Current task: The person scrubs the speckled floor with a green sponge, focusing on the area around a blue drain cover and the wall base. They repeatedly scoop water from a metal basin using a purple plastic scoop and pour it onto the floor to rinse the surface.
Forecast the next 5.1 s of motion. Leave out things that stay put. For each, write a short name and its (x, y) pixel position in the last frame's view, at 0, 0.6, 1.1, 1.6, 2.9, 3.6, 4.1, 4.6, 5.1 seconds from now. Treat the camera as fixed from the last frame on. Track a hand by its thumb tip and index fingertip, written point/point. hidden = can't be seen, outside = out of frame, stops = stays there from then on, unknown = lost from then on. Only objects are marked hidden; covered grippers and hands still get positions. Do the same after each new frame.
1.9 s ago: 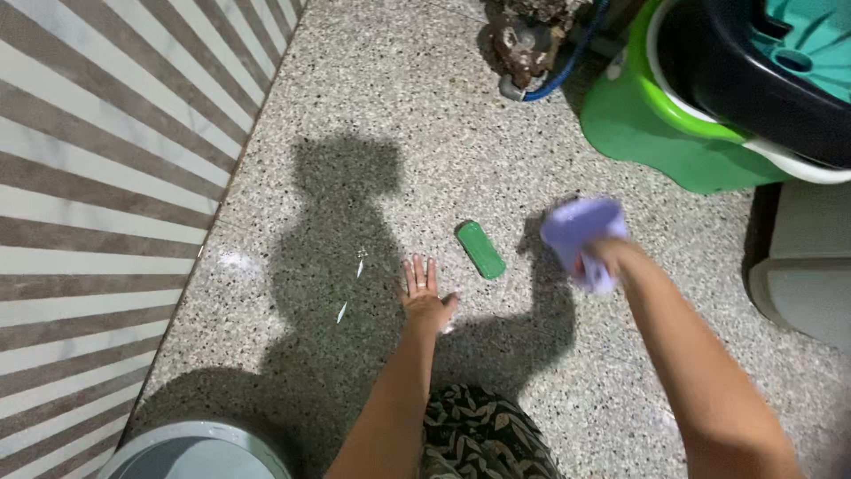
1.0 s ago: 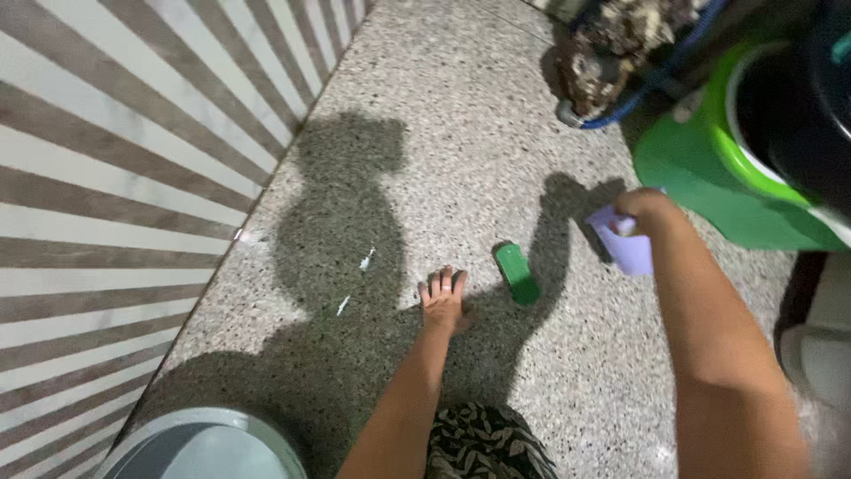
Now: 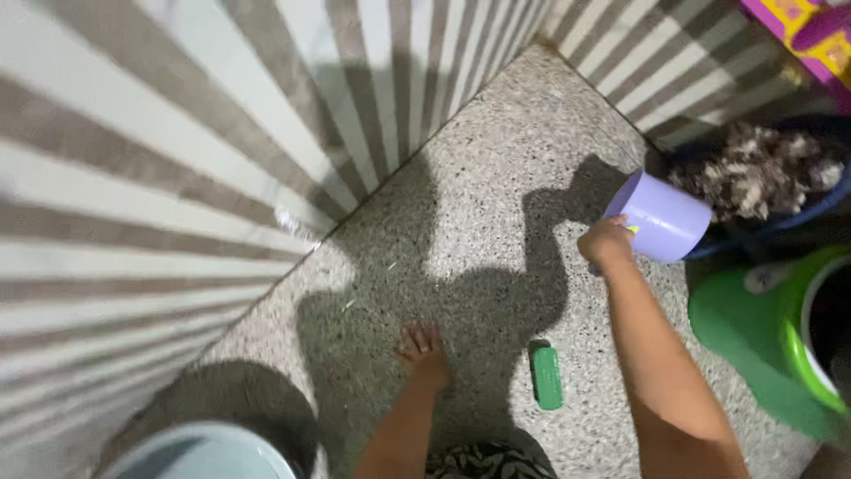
purple plastic scoop: (658, 218) (417, 253) (207, 438) (212, 448) (611, 182) (610, 221) (593, 217) (661, 264) (661, 264)
green scrubbing sponge: (547, 377) (547, 377) (547, 377) (547, 377) (547, 377) (547, 377) (547, 377) (547, 377) (471, 263)
left hand: (450, 377)/(430, 320) (443, 358)/(413, 337) (290, 475)/(296, 448) (266, 478)/(277, 459) (456, 370)/(386, 370) (453, 369)/(382, 367) (454, 368)/(383, 367) (453, 373)/(381, 369) (464, 312)/(441, 285)
right hand: (594, 231)/(621, 217) (459, 329)/(454, 289) outside/(237, 466) outside (628, 181)/(619, 194) (599, 210)/(600, 218) (608, 263)/(606, 263) (522, 370)/(553, 344) (483, 271)/(497, 271)

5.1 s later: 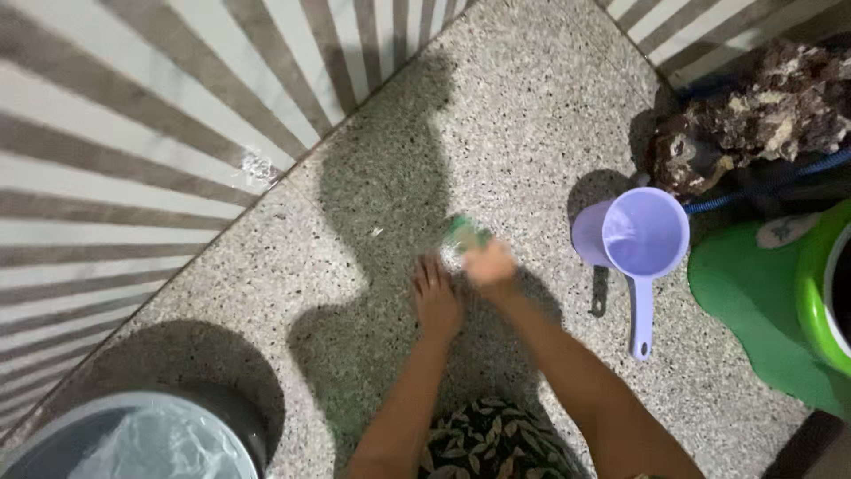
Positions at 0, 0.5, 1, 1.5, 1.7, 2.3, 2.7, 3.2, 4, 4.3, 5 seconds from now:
green scrubbing sponge: (467, 237) (547, 182) (636, 143) (599, 34) (614, 19) outside outside outside outside (534, 0) (511, 106)
left hand: (458, 290)/(434, 261) (477, 227)/(465, 200) (481, 176)/(470, 151) (487, 172)/(472, 146) (486, 172)/(470, 148) (481, 165)/(465, 144) (479, 165)/(460, 147) (477, 164)/(457, 145) (474, 172)/(456, 150) (472, 173)/(457, 150) (466, 180)/(455, 150)
right hand: (480, 246)/(496, 246) (548, 188)/(565, 189) (619, 135)/(641, 142) (594, 53)/(612, 35) (596, 36)/(615, 36) (594, 1)/outside outside outside/(511, 3) (500, 16)/(516, 10) (501, 56)/(519, 36) (646, 296)/(659, 309)

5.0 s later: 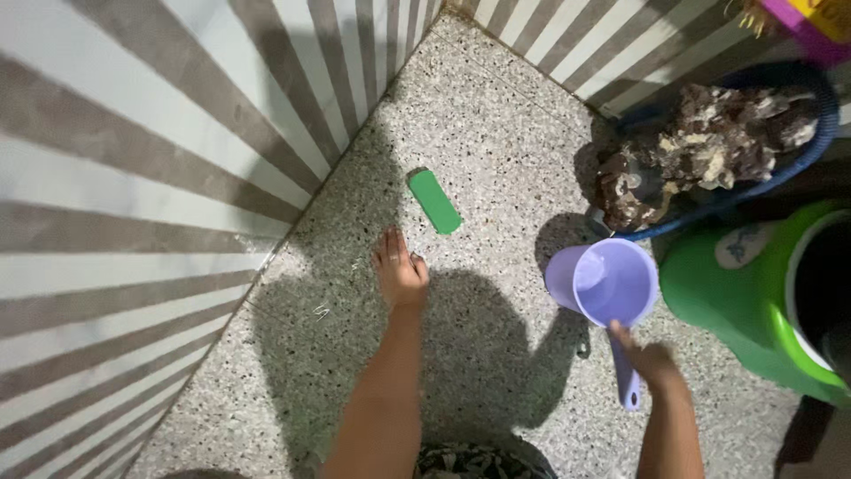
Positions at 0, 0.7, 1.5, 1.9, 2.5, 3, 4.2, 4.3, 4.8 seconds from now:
purple plastic scoop: (606, 285) (558, 160) (569, 70) (572, 90) (486, 101) (386, 234) outside outside (560, 359)
left hand: (413, 257)/(396, 230) (415, 265)/(399, 241) (420, 256)/(403, 230) (419, 256)/(400, 233) (410, 258)/(391, 236) (410, 314)/(400, 300) (366, 397)/(345, 381) (377, 384)/(356, 363) (490, 311)/(481, 279)
right hand: (609, 334)/(626, 337) (572, 151)/(566, 171) (576, 74)/(581, 87) (617, 96)/(612, 110) (499, 181)/(487, 136) (445, 304)/(430, 281) outside outside (591, 416)/(589, 393)

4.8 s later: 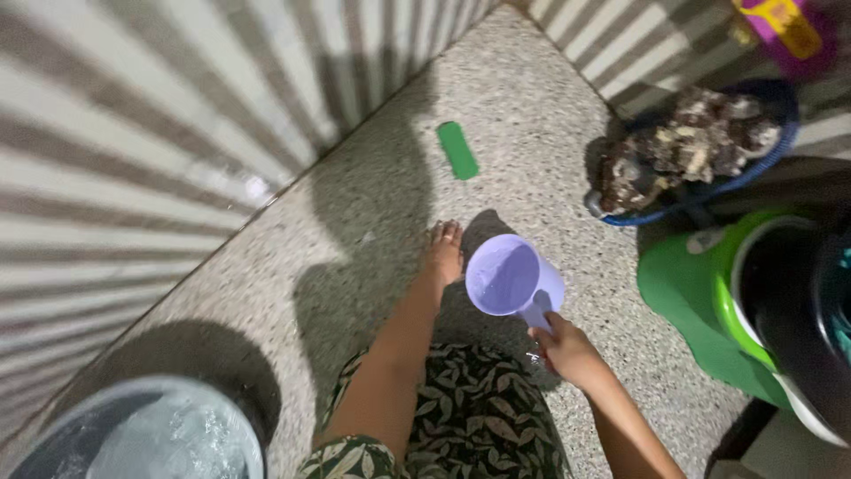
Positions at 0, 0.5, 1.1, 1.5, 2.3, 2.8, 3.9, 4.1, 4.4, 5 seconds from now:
purple plastic scoop: (513, 279) (589, 269) (619, 278) (641, 267) stops
green scrubbing sponge: (457, 150) (457, 150) (457, 150) (457, 150) (477, 203) (553, 169) (545, 126) (508, 142) (511, 133) (573, 36)
left hand: (462, 255)/(458, 224) (519, 252)/(517, 222) (483, 247)/(487, 218) (453, 226)/(450, 199) (448, 219)/(442, 192) (445, 222)/(441, 197) (449, 217)/(438, 193) (455, 209)/(444, 186) (464, 159)/(453, 136) (460, 156)/(447, 132)
right hand: (533, 329)/(535, 317) (621, 286)/(607, 299) (595, 343)/(607, 328) (500, 203)/(526, 182) (511, 177)/(517, 188) (543, 173)/(541, 192) (535, 140)/(545, 150) (521, 148)/(536, 154) (579, 128)/(595, 145) (554, 61)/(578, 53)

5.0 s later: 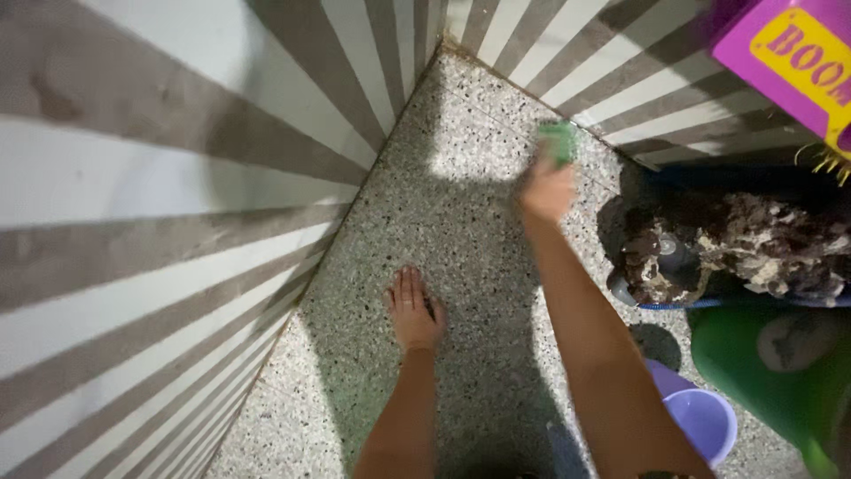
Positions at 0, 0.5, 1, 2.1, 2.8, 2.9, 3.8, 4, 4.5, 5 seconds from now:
green scrubbing sponge: (555, 145) (520, 105) (423, 91) (403, 96) (414, 147) (481, 129) (424, 45) (386, 161) (420, 97) (381, 101)
left hand: (430, 297)/(412, 270) (426, 293)/(407, 268) (421, 286)/(399, 262) (422, 282)/(398, 260) (419, 284)/(398, 261) (418, 281)/(396, 259) (432, 289)/(408, 266) (426, 289)/(405, 266) (429, 289)/(406, 266) (436, 281)/(405, 258)
right hand: (534, 170)/(564, 156) (495, 134)/(517, 101) (423, 117)/(399, 91) (380, 138)/(391, 119) (406, 172)/(414, 165) (466, 136)/(500, 125) (406, 74)/(402, 30) (397, 156)/(384, 126) (410, 114)/(420, 93) (353, 100)/(381, 74)

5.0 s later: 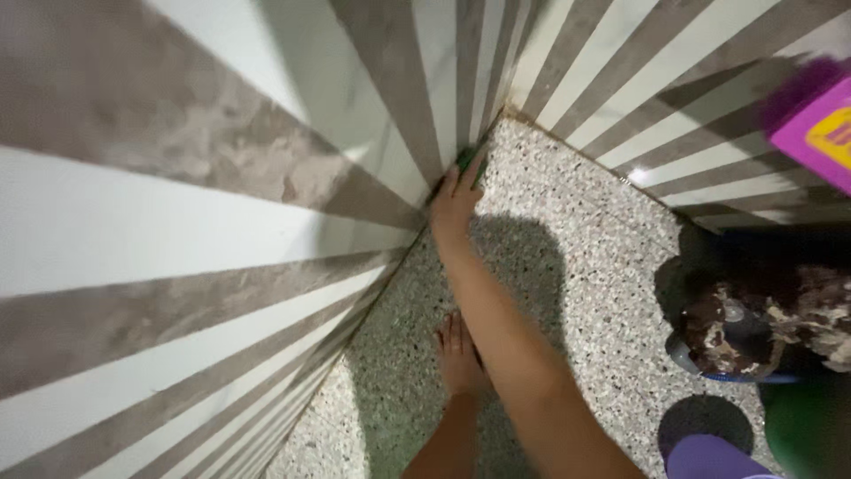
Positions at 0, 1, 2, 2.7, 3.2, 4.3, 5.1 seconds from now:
purple plastic scoop: (714, 460) (714, 460) (714, 460) (714, 460) (714, 460) (714, 460) outside
green scrubbing sponge: (469, 165) (430, 187) (430, 142) (463, 264) (492, 235) (493, 307) (483, 326)
left hand: (488, 347)/(459, 316) (496, 343)/(470, 314) (496, 340)/(468, 311) (487, 335)/(461, 305) (484, 337)/(464, 308) (481, 359)/(464, 328) (493, 434)/(481, 398)
right hand: (453, 164)/(480, 144) (409, 207)/(439, 174) (405, 170)/(445, 120) (459, 294)/(455, 255) (492, 260)/(496, 252) (481, 323)/(524, 298) outside

